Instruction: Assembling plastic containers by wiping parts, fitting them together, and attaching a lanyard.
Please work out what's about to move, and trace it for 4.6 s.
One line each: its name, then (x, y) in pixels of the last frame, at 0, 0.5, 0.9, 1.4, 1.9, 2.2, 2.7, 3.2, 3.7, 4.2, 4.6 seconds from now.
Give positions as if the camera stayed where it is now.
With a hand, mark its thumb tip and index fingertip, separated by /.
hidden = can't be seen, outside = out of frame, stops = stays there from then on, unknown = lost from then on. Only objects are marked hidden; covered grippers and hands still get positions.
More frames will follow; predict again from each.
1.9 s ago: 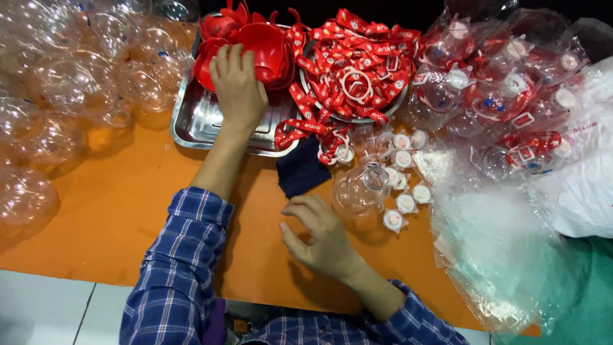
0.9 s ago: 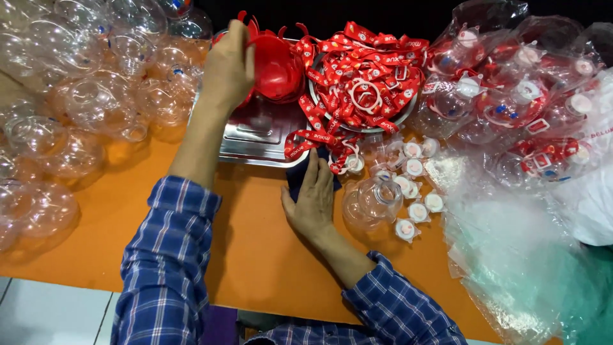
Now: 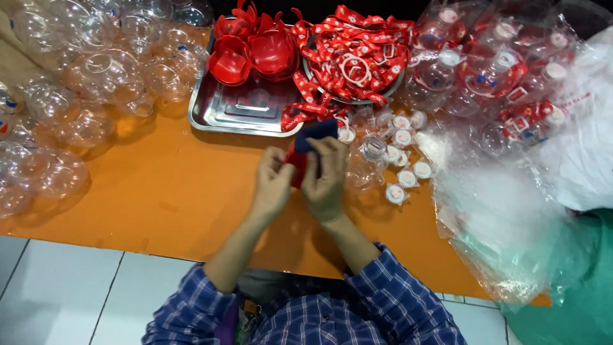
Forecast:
dark blue cloth: (316, 134) (306, 183) (322, 165) (325, 154) (328, 159) (338, 152) (325, 145) (321, 149) (316, 167) (347, 124) (333, 110)
red plastic cape-shaped shell: (297, 165) (294, 177) (305, 175) (306, 170) (318, 159) (315, 169) (309, 167) (307, 168) (314, 154) (313, 129) (308, 153)
left hand: (288, 166)/(284, 161) (289, 153)/(296, 166) (309, 142)/(318, 153) (306, 142)/(314, 154) (316, 137)/(327, 150) (319, 137)/(330, 151) (310, 138)/(316, 152) (306, 141)/(317, 152) (310, 130)/(321, 151) (304, 131)/(311, 140) (306, 143)/(315, 145)
right hand: (313, 153)/(309, 140) (300, 189)/(294, 178) (313, 167)/(316, 154) (315, 166)/(314, 156) (310, 174)/(310, 168) (319, 166)/(321, 160) (319, 161)/(320, 155) (313, 164)/(313, 156) (307, 188)/(302, 176) (330, 150)/(339, 132) (316, 149)/(316, 124)

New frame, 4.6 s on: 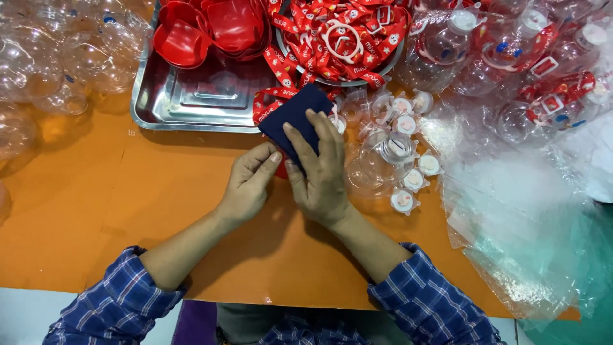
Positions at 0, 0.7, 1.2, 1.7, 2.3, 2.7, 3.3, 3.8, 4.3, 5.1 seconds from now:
dark blue cloth: (295, 120) (276, 129) (314, 142) (310, 144) (279, 149) (282, 152) (286, 147) (301, 150) (256, 169) (277, 145)
red plastic cape-shaped shell: (282, 161) (260, 163) (292, 164) (280, 146) (283, 168) (285, 183) (267, 189) (277, 169) (274, 140) (268, 159)
left hand: (278, 148)/(289, 151) (251, 150)/(262, 152) (280, 155)/(267, 131) (273, 144)/(268, 126) (257, 148)/(277, 151) (272, 150)/(277, 178) (241, 134)/(260, 165) (256, 130)/(265, 161) (255, 131)/(269, 151) (254, 134)/(273, 146)
right hand: (289, 159)/(286, 126) (269, 179)/(263, 140) (320, 151)/(302, 148) (314, 150)/(312, 148) (265, 191)/(257, 162) (298, 150)/(278, 145) (268, 188)/(256, 161) (337, 145)/(311, 131) (270, 173)/(259, 140) (276, 162)/(279, 124)

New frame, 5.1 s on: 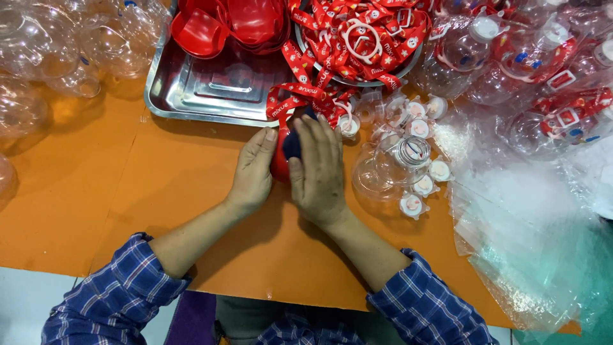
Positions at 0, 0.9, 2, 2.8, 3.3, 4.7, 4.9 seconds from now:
dark blue cloth: (294, 141) (317, 155) (288, 162) (284, 159) (283, 151) (303, 143) (295, 146)
red plastic cape-shaped shell: (282, 155) (293, 147) (277, 150) (285, 139) (282, 144) (293, 170) (289, 172)
left hand: (270, 129)/(287, 142) (280, 138)/(284, 143) (257, 124)/(291, 129) (271, 129)/(298, 150) (265, 137)/(302, 146) (285, 129)/(315, 139) (285, 134)/(314, 142)
right hand: (292, 158)/(297, 120) (325, 139)/(302, 145) (297, 169)/(284, 155) (297, 163)/(273, 156) (289, 165)/(275, 155) (300, 147)/(296, 143) (294, 159)/(289, 144)

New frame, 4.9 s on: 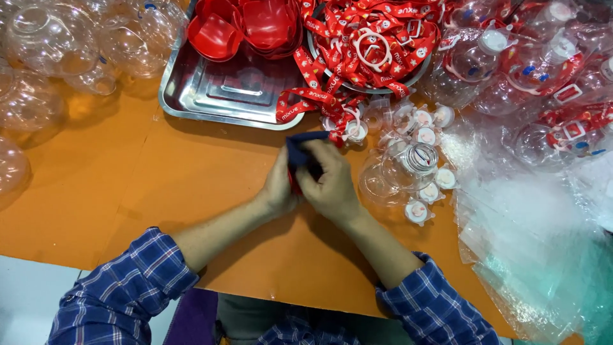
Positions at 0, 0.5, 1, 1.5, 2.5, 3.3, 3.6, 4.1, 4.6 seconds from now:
dark blue cloth: (303, 151) (303, 161) (303, 163) (334, 159) (298, 159) (312, 165) (312, 160) (309, 162) (342, 145)
red plastic cape-shaped shell: (295, 176) (298, 155) (310, 144) (307, 146) (287, 137) (301, 157) (300, 150) (297, 149) (322, 166)
left hand: (293, 139)/(321, 148) (290, 135)/(320, 150) (291, 152)/(313, 163) (295, 134)/(303, 134) (280, 152)/(301, 150) (318, 203)/(306, 207) (308, 199)/(305, 206) (314, 191)/(321, 200) (327, 185)/(339, 188)
right hand: (301, 164)/(297, 149) (306, 177)/(297, 171) (292, 182)/(302, 167) (329, 152)/(334, 139) (300, 170)/(295, 130) (322, 165)/(309, 148) (317, 174)/(307, 143) (314, 177)/(306, 142) (353, 152)/(344, 125)

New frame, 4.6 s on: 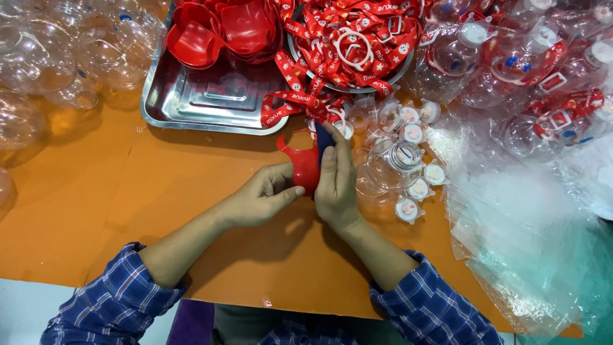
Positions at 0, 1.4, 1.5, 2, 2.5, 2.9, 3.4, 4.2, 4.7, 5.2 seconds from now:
dark blue cloth: (325, 144) (303, 182) (296, 185) (291, 186) (270, 189) (271, 199) (284, 193) (271, 180) (269, 167) (268, 167)
red plastic cape-shaped shell: (305, 167) (282, 162) (279, 155) (284, 154) (268, 158) (269, 165) (266, 171) (270, 170) (268, 166) (267, 164)
left hand: (311, 185)/(323, 188) (278, 157)/(274, 154) (261, 147)/(272, 145) (263, 142)/(278, 157) (258, 135)/(275, 138) (260, 138)/(302, 140) (255, 144)/(289, 135) (270, 139)/(301, 140) (266, 136)/(300, 143) (263, 133)/(296, 143)
right hand: (336, 151)/(326, 124) (326, 166)/(307, 177) (317, 167)/(297, 176) (303, 172)/(291, 178) (269, 183)/(268, 177) (273, 197)/(260, 181) (277, 184)/(284, 183) (282, 181)/(268, 173) (254, 216)/(263, 162) (253, 220)/(263, 166)

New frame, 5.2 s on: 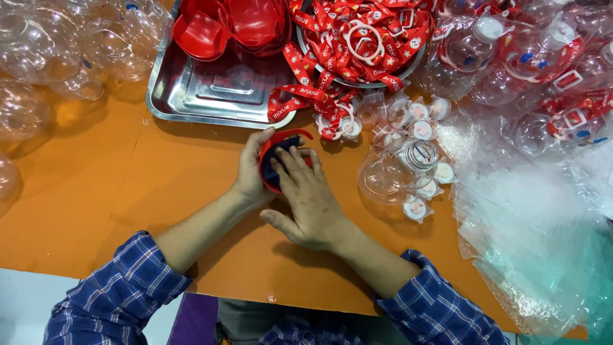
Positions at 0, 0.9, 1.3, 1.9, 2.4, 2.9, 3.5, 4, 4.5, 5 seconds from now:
dark blue cloth: (277, 163) (273, 169) (278, 169) (273, 177) (278, 177) (274, 168) (279, 158) (276, 166) stops
right hand: (261, 217)/(271, 162) (267, 216)/(266, 168) (263, 215)/(274, 165) (263, 216)/(272, 151) (278, 203)/(268, 171) (274, 212)/(273, 155) (267, 214)/(274, 155) (270, 218)/(270, 171) (263, 224)/(267, 168) (263, 207)/(267, 167)

